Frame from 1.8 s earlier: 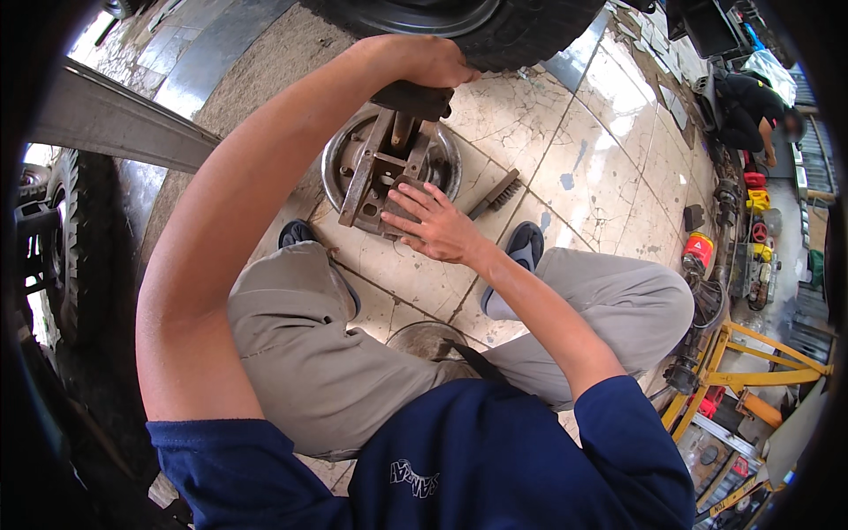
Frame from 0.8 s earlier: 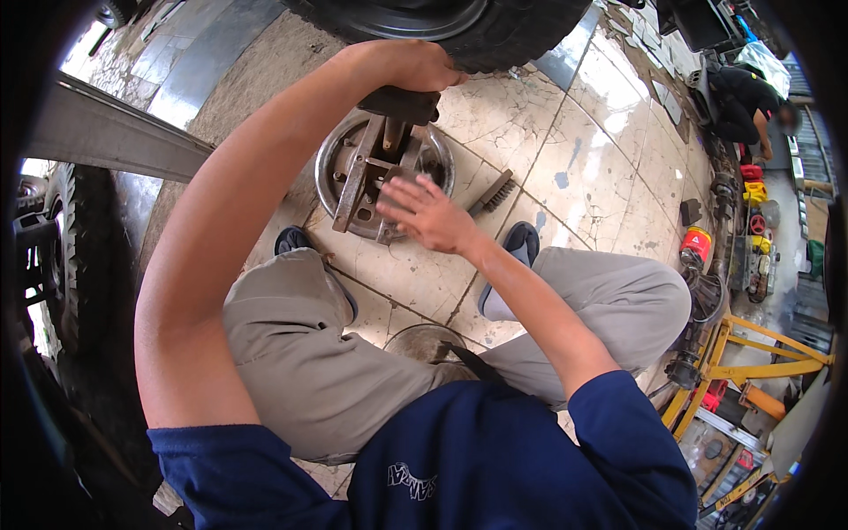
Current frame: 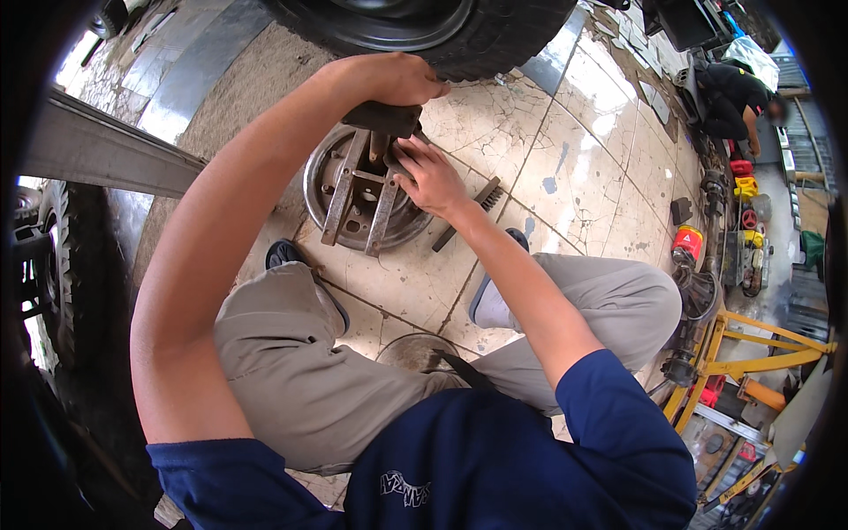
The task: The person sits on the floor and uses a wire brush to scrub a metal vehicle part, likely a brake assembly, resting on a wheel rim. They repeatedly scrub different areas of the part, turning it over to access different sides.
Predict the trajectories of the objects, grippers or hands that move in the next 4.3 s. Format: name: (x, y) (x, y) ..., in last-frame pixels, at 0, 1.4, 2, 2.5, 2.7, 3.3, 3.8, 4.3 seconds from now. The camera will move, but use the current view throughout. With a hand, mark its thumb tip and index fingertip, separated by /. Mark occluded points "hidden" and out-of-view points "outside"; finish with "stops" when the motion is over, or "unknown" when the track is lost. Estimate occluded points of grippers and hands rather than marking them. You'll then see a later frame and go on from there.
left hand: (439, 98)/(442, 91) (450, 96)/(436, 90) (427, 93)/(438, 85) (434, 96)/(435, 91) (434, 90)/(432, 88) (454, 88)/(427, 91) (461, 89)/(427, 91) (446, 89)/(426, 89)
right hand: (398, 173)/(398, 149) (397, 167)/(399, 142) (398, 165)/(397, 142) (398, 170)/(394, 148) (396, 163)/(393, 142) (396, 165)/(394, 141) (403, 161)/(398, 145) (414, 177)/(415, 159)

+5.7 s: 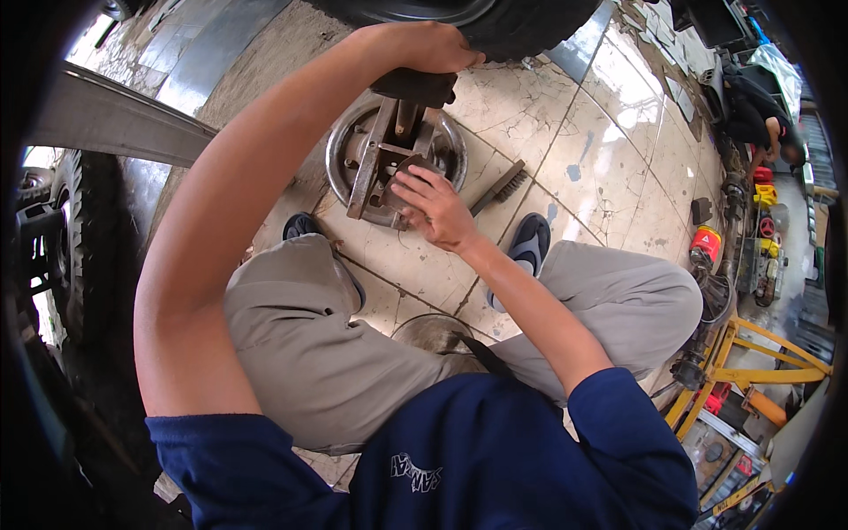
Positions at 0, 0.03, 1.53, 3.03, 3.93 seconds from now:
left hand: (487, 62)/(459, 61) (488, 63)/(460, 62) (480, 58)/(462, 58) (467, 58)/(454, 59) (456, 55)/(461, 55)
right hand: (400, 214)/(393, 188) (402, 211)/(395, 186) (423, 210)/(403, 185) (411, 209)/(389, 189) (421, 196)/(394, 175)

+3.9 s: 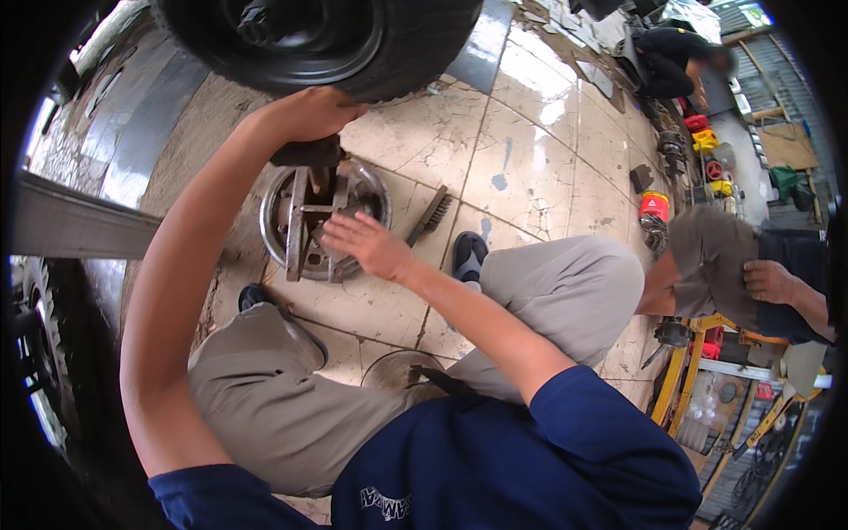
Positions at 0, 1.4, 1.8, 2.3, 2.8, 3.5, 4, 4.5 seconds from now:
small flat rusty-brown plate: (343, 227) (346, 200) (333, 207) (334, 206) (341, 208) (365, 170) (357, 168) (358, 166)
left hand: (353, 111)/(360, 108) (361, 116)/(364, 111) (378, 115)/(354, 118) stops
right hand: (356, 248)/(326, 234) (343, 223)/(326, 202) (328, 224)/(315, 201) (322, 223)/(312, 201) (338, 225)/(320, 208) (359, 185)/(346, 164) (350, 186)/(346, 161) (350, 184)/(348, 158)

